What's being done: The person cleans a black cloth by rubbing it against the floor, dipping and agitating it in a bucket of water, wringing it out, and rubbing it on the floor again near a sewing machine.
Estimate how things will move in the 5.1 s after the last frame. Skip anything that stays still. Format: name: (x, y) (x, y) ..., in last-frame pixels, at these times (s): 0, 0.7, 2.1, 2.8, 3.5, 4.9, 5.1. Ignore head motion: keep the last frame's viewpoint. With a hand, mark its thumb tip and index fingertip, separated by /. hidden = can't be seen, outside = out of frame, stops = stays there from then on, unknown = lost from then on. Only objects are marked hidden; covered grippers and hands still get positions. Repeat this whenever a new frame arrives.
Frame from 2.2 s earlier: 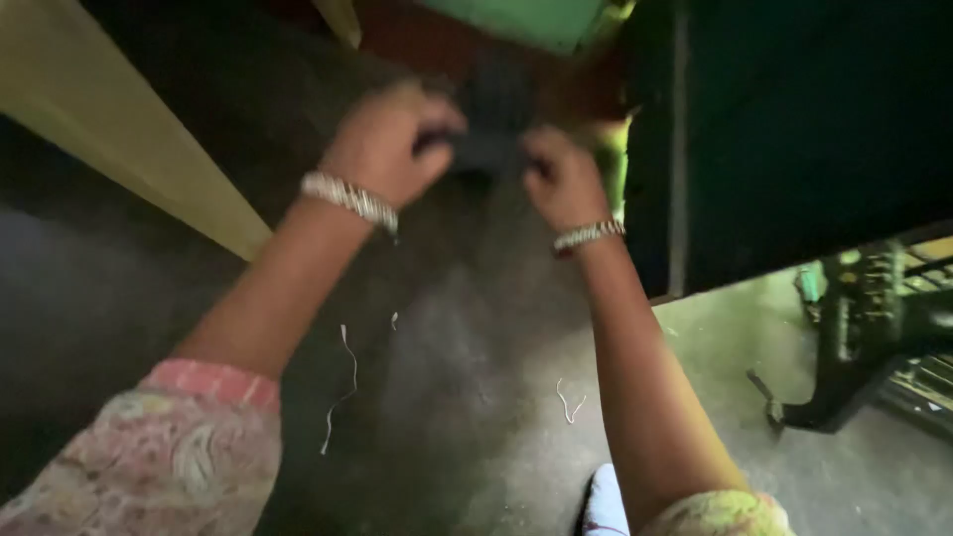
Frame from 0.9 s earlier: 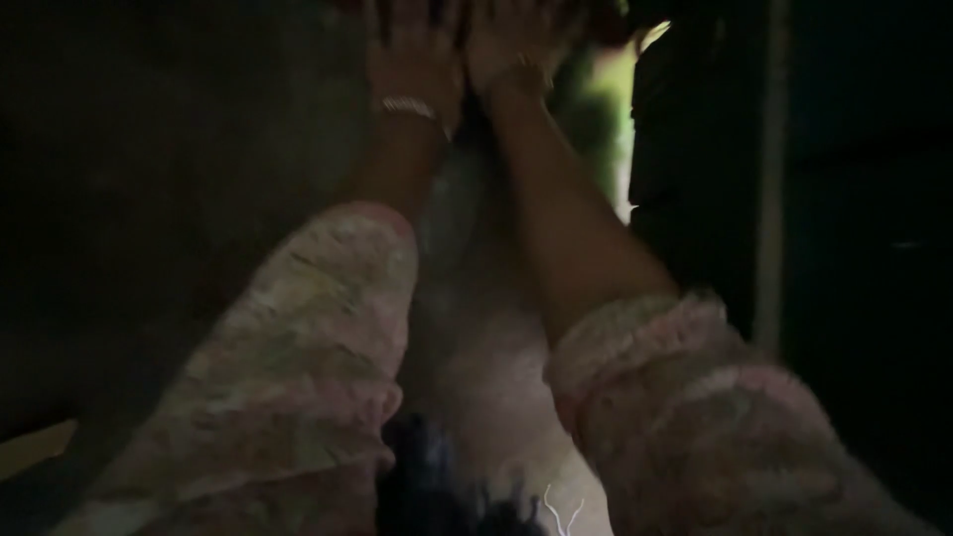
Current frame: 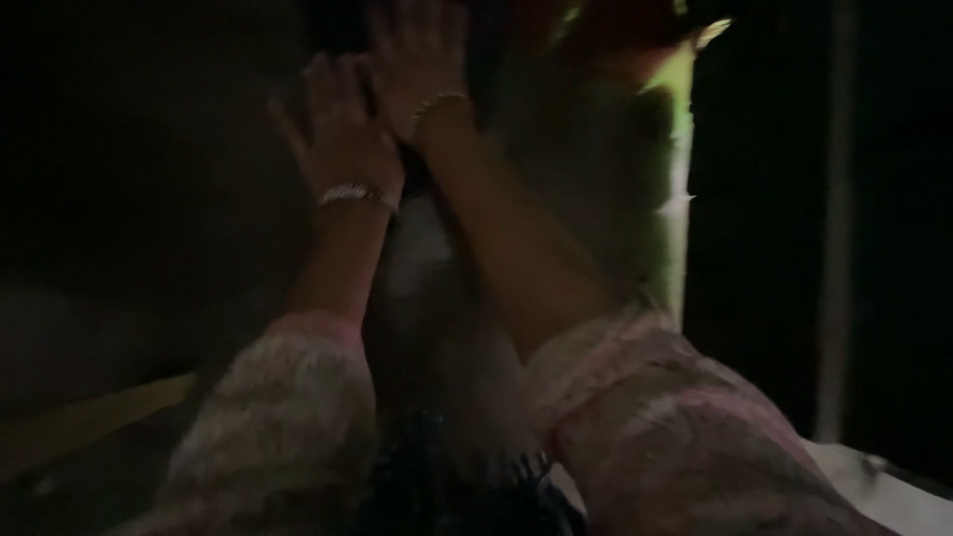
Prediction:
black cloth: (395, 67) (337, 222) (399, 332) (558, 323) (472, 345) (548, 254) (551, 205)
wooden door: (819, 223) (819, 223) (819, 223) (773, 112) (429, 53) (419, 34) (419, 34)
left hand: (376, 119)/(346, 54) (361, 316)/(319, 268) (377, 371)/(378, 363) (594, 267)/(610, 225) (466, 210)/(465, 178) (554, 231)/(554, 179) (565, 217)/(561, 168)
right hand: (363, 60)/outside (323, 280)/(319, 219) (441, 379)/(398, 353) (748, 162)/(744, 123) (450, 152)/(446, 105) (522, 270)/(543, 226) (531, 221)/(544, 173)

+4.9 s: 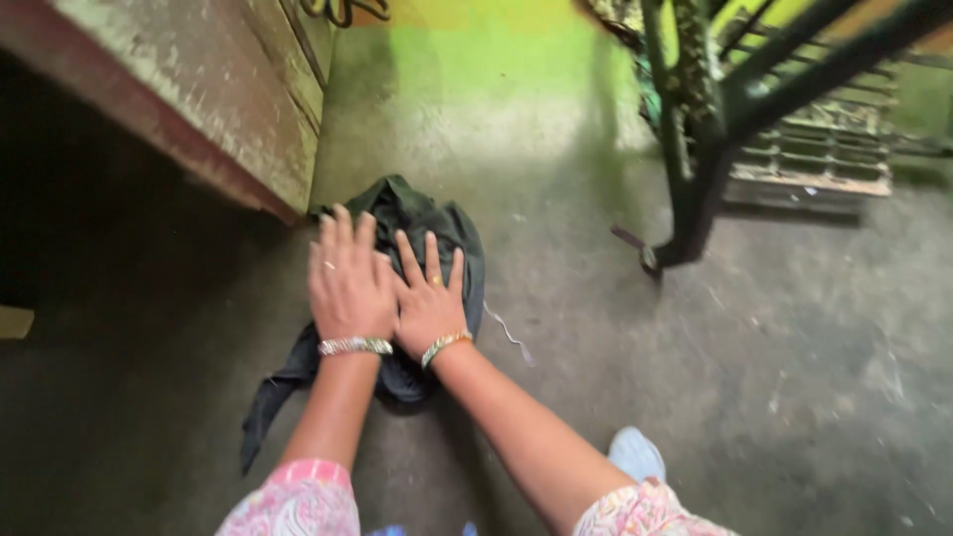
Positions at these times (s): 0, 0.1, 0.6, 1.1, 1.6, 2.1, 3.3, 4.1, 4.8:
black cloth: (390, 275) (373, 232) (403, 147) (475, 162) (509, 188) (386, 128) (442, 370) (406, 311) (504, 276)
left hand: (378, 255)/(352, 210) (386, 237)/(359, 197) (399, 136)/(386, 101) (462, 165)/(462, 128) (480, 230)/(497, 192) (383, 188)/(365, 138) (403, 418)/(421, 367) (409, 389)/(381, 348) (479, 364)/(483, 319)
right hand: (378, 301)/(379, 252) (367, 253)/(358, 206) (387, 128)/(390, 100) (482, 128)/(520, 99) (512, 202)/(559, 188) (380, 141)/(389, 99) (457, 398)/(473, 346) (398, 382)/(389, 331) (518, 334)/(551, 286)

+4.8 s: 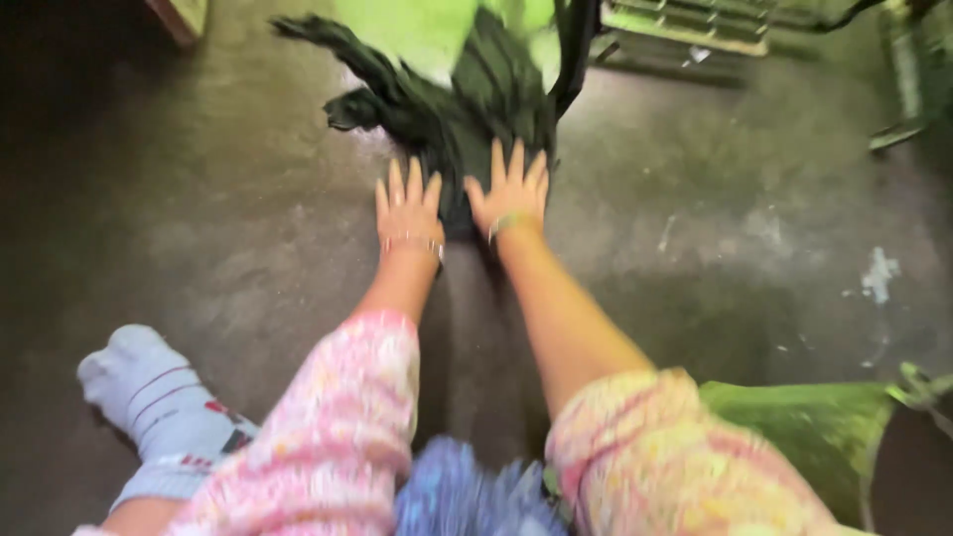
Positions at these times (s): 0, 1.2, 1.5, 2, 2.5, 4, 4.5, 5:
black cloth: (454, 127) (457, 204) (425, 194) (188, 338) (196, 330) (319, 359) (395, 340) (537, 337)
left hand: (428, 216)/(433, 175) (445, 244)/(453, 209) (413, 244)/(414, 194) (210, 371)/(184, 359) (249, 328)/(203, 323) (298, 428)/(277, 384) (443, 382)/(414, 348) (557, 405)/(554, 354)
right hand: (465, 183)/(498, 141) (459, 235)/(496, 207) (431, 215)/(444, 172) (223, 361)/(196, 323) (252, 325)/(230, 290) (317, 400)/(351, 329) (442, 389)/(447, 348) (583, 385)/(594, 344)

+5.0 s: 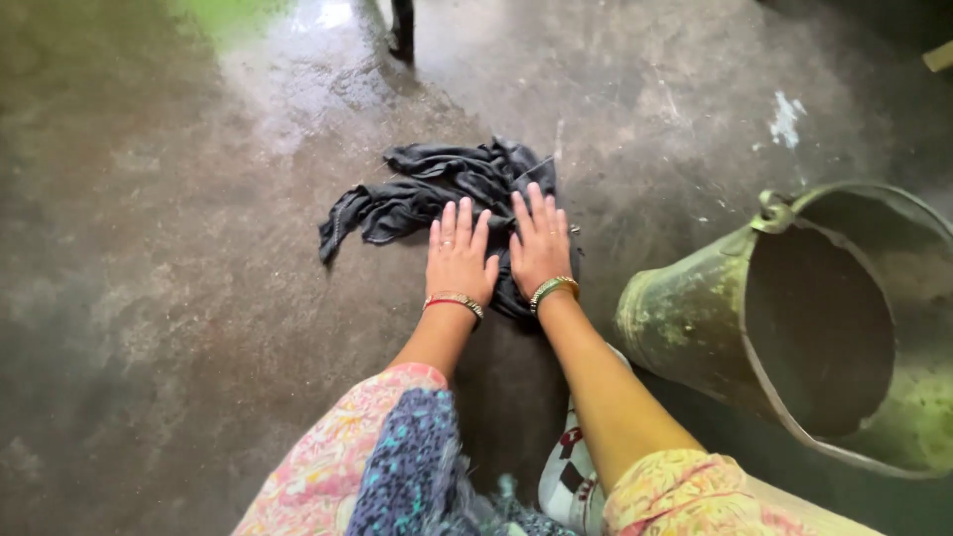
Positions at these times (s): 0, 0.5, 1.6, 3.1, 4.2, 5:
black cloth: (462, 201) (471, 225) (743, 169) (903, 120) (921, 153) outside
metal bucket: (804, 328) (804, 328) (804, 328) outside outside outside
left hand: (493, 260)/(481, 213) (481, 277)/(475, 234) (732, 255)/(761, 214) (848, 190)/(882, 173) (864, 242)/(881, 220) outside/(934, 210)
right hand: (513, 237)/(516, 195) (510, 263)/(506, 231) (779, 219)/(782, 195) (791, 212)/(772, 216) (942, 306)/(891, 270) (851, 268)/(846, 231)

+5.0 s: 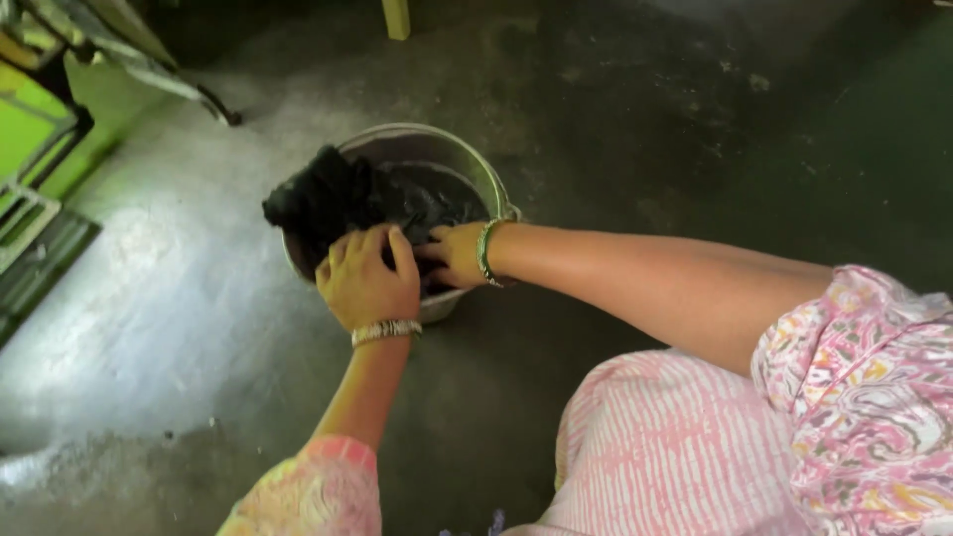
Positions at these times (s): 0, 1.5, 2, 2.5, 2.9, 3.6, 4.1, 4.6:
black cloth: (340, 205) (395, 131) (396, 144) (403, 154) (463, 165) (458, 112) (461, 184) (452, 217)
metal bucket: (402, 220) (436, 167) (434, 165) (452, 159) (457, 215) stops
left hand: (395, 232)/(391, 234) (419, 179)/(410, 190) (450, 209)/(416, 169) (471, 203)/(476, 176) (464, 86)/(464, 88) (446, 1)/outside (458, 197)/(469, 161) (454, 221)/(448, 195)
right hand: (432, 279)/(415, 252) (463, 251)/(468, 226) (502, 239)/(481, 239) (539, 211)/(525, 219) (523, 189)/(507, 171) (517, 67)/(511, 68) (479, 212)/(481, 185) (472, 239)/(473, 227)

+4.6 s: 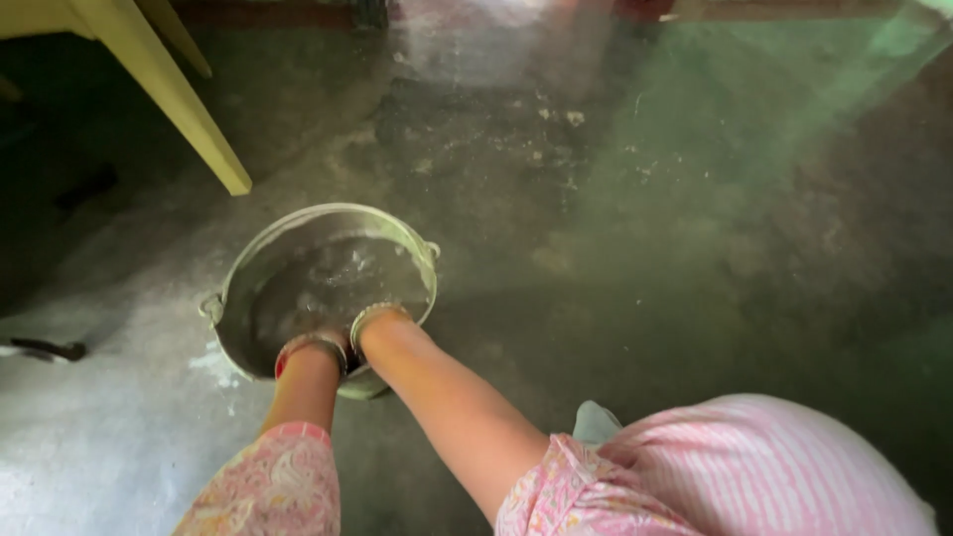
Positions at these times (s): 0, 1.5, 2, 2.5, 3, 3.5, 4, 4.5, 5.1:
black cloth: (345, 342) (337, 323) (348, 360) (363, 393) (354, 340) (334, 350) (345, 393) (351, 381) (332, 314)
left hand: (346, 348)/(332, 323) (321, 294)/(287, 289) (314, 341)/(301, 323) (353, 407)/(332, 371) (351, 382)/(321, 326) (309, 331)/(296, 323) (341, 390)/(324, 363) (347, 401)/(346, 361) (340, 374)/(306, 346)
right hand: (375, 354)/(372, 341) (355, 294)/(363, 275) (334, 335)/(348, 308) (381, 375)/(374, 364) (329, 319)/(320, 290) (331, 312)/(326, 284) (371, 401)/(367, 378) (375, 358)/(371, 357) (312, 242)/(294, 248)

